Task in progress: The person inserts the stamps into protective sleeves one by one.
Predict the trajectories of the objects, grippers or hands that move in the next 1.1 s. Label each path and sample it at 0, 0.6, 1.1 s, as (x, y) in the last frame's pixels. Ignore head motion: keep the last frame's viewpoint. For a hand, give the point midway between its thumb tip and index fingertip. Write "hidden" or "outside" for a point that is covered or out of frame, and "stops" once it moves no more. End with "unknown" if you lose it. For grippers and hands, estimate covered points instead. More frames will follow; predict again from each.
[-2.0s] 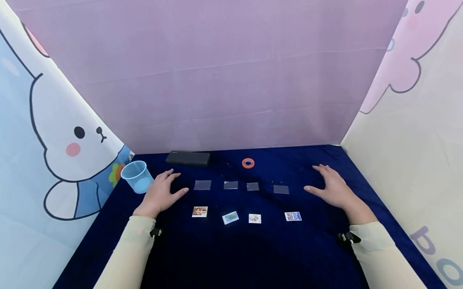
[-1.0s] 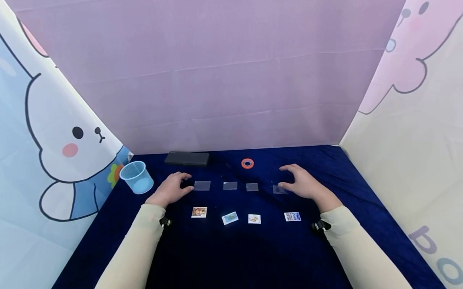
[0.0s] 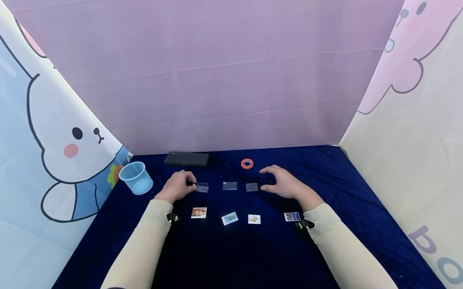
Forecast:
clear plastic sleeve: (201, 187) (192, 178) (184, 164)
left hand: (194, 186) (184, 178) (176, 163)
right hand: (259, 180) (253, 182) (244, 185)

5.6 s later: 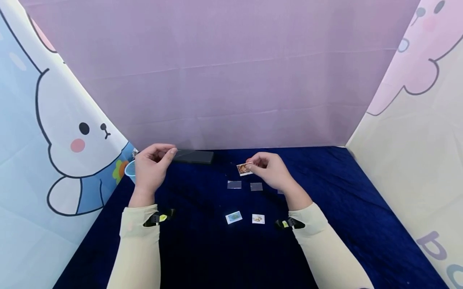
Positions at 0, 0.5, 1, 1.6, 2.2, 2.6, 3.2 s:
clear plastic sleeve: (184, 152) (197, 155) (212, 158) (222, 162) (225, 162) (228, 165) (228, 165)
orange-brown picture stamp: (245, 169) (254, 162) (255, 159) (253, 160) (250, 160) stops
left hand: (174, 149) (186, 152) (201, 156) (212, 159) (217, 164) (219, 165) (220, 167)
right hand: (245, 166) (257, 159) (258, 158) (256, 158) (253, 159) stops

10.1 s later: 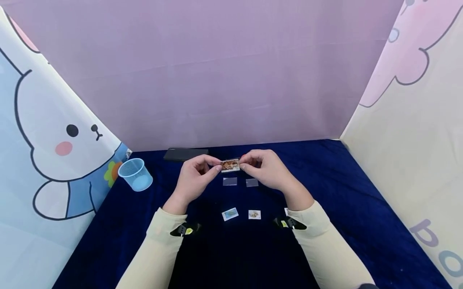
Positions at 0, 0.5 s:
clear plastic sleeve: (230, 165) (220, 160)
orange-brown picture stamp: (230, 165) (219, 160)
left hand: (218, 166) (208, 161)

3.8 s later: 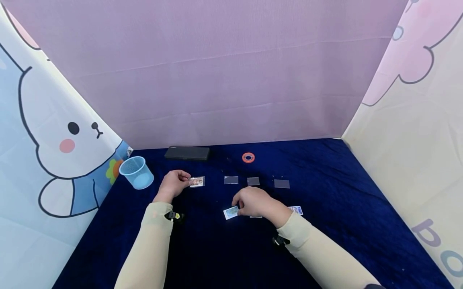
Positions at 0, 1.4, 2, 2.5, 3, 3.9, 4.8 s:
blue-green stamp: (231, 212) (244, 181) (257, 162) (269, 153) (282, 147) (298, 141) (297, 141)
left hand: (189, 181) (193, 174) (200, 173) (213, 174) (221, 176) (226, 179) (225, 174)
right hand: (234, 212) (247, 181) (259, 161) (273, 153) (287, 148) (303, 143) (302, 143)

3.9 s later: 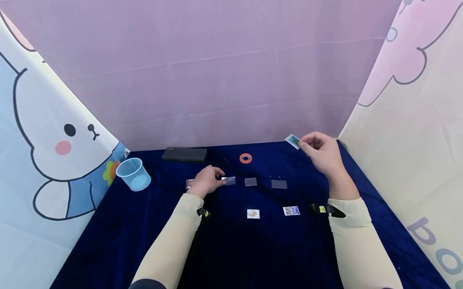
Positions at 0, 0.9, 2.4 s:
blue-green stamp: (294, 141) (293, 141) (282, 147)
clear plastic sleeve: (229, 181) (227, 175) (227, 157)
left hand: (224, 179) (222, 175) (220, 158)
right hand: (299, 143) (298, 143) (287, 145)

